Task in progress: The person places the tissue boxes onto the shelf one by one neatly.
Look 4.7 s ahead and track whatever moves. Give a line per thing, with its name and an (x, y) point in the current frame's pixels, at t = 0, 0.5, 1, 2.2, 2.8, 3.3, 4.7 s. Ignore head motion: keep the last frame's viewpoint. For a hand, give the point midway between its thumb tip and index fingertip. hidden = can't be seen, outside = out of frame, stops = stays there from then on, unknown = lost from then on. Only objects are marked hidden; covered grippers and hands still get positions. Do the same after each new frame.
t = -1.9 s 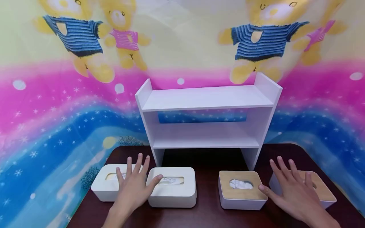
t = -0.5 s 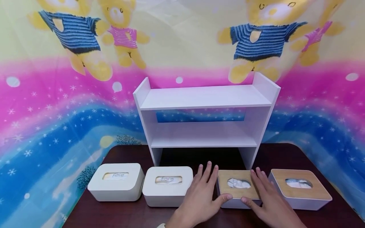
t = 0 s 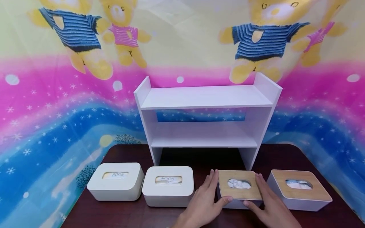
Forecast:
white tissue box with wooden lid: (240, 189) (240, 189) (240, 189) (235, 172) (233, 157) (234, 141) (232, 127)
left hand: (227, 183) (225, 187) (226, 190) (219, 174) (215, 159) (216, 142) (219, 126)
right hand: (251, 186) (258, 193) (257, 197) (257, 174) (256, 159) (257, 143) (255, 126)

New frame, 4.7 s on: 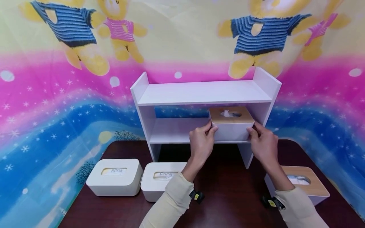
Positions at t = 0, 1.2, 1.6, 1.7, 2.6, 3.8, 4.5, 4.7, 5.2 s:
cream rounded tissue box: (163, 181) (163, 181) (163, 181) (163, 181) (168, 181) (168, 182) (175, 170) (177, 167) (180, 155)
left hand: (217, 122) (182, 146) (166, 157) (163, 161) (151, 180) (149, 185) (155, 173) (156, 169) (157, 156)
right hand: (253, 122) (228, 154) (212, 166) (208, 169) (190, 183) (191, 182) (200, 171) (203, 167) (207, 155)

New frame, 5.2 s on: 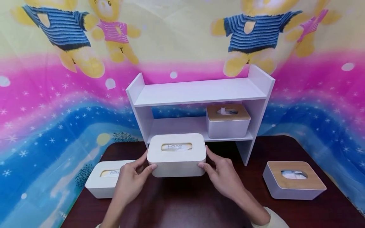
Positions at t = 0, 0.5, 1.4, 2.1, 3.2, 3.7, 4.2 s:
cream rounded tissue box: (177, 155) (176, 146) (176, 129) (176, 124) stops
left hand: (155, 156) (153, 146) (156, 129) (155, 125) (154, 136) (130, 154) (99, 166)
right hand: (204, 154) (204, 143) (201, 127) (198, 123) (198, 138) (181, 156) (162, 167)

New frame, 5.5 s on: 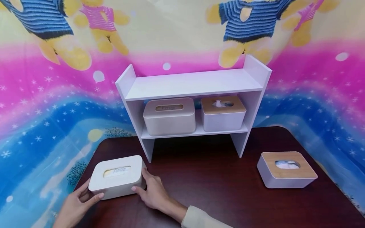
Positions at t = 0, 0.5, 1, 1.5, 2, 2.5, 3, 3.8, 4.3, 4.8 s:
cream rounded tissue box: (117, 177) (130, 180) (143, 178) (151, 175) (160, 171) (165, 162) (167, 149) (164, 127) (162, 112) (160, 95)
left hand: (99, 183) (109, 186) (121, 183) (129, 178) (137, 171) (141, 162) (140, 150) (133, 125) (128, 107) (123, 88)
right hand: (139, 177) (153, 176) (168, 175) (176, 172) (186, 168) (193, 158) (196, 144) (198, 119) (199, 101) (196, 84)

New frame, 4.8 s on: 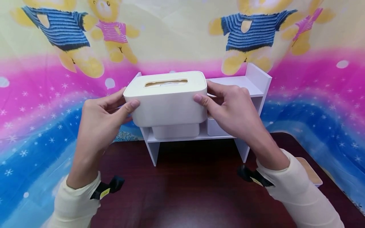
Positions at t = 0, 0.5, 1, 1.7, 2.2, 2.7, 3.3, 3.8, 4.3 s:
cream rounded tissue box: (167, 99) (166, 85) (167, 80) stops
left hand: (134, 92) (140, 80) (143, 74) (142, 73) (134, 80) (143, 112) (171, 142) (193, 152) (214, 157)
right hand: (199, 89) (194, 76) (192, 70) (191, 70) (204, 79) (221, 114) (230, 145) (243, 155) (271, 159)

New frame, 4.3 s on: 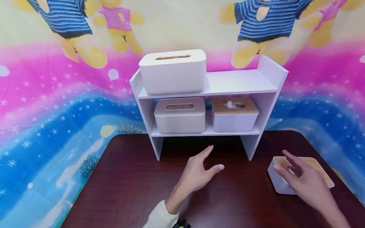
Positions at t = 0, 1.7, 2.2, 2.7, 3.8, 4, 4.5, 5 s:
white tissue box with wooden lid: (300, 175) (302, 176) (297, 177) (291, 180) (256, 169) (250, 169) (238, 167) (232, 165)
left hand: (221, 155) (282, 178) (285, 181) (275, 177) (239, 167) (233, 166) (221, 167) (215, 165)
right hand: (282, 159) (323, 180) (323, 187) (320, 186) (281, 168) (274, 167) (261, 168) (254, 165)

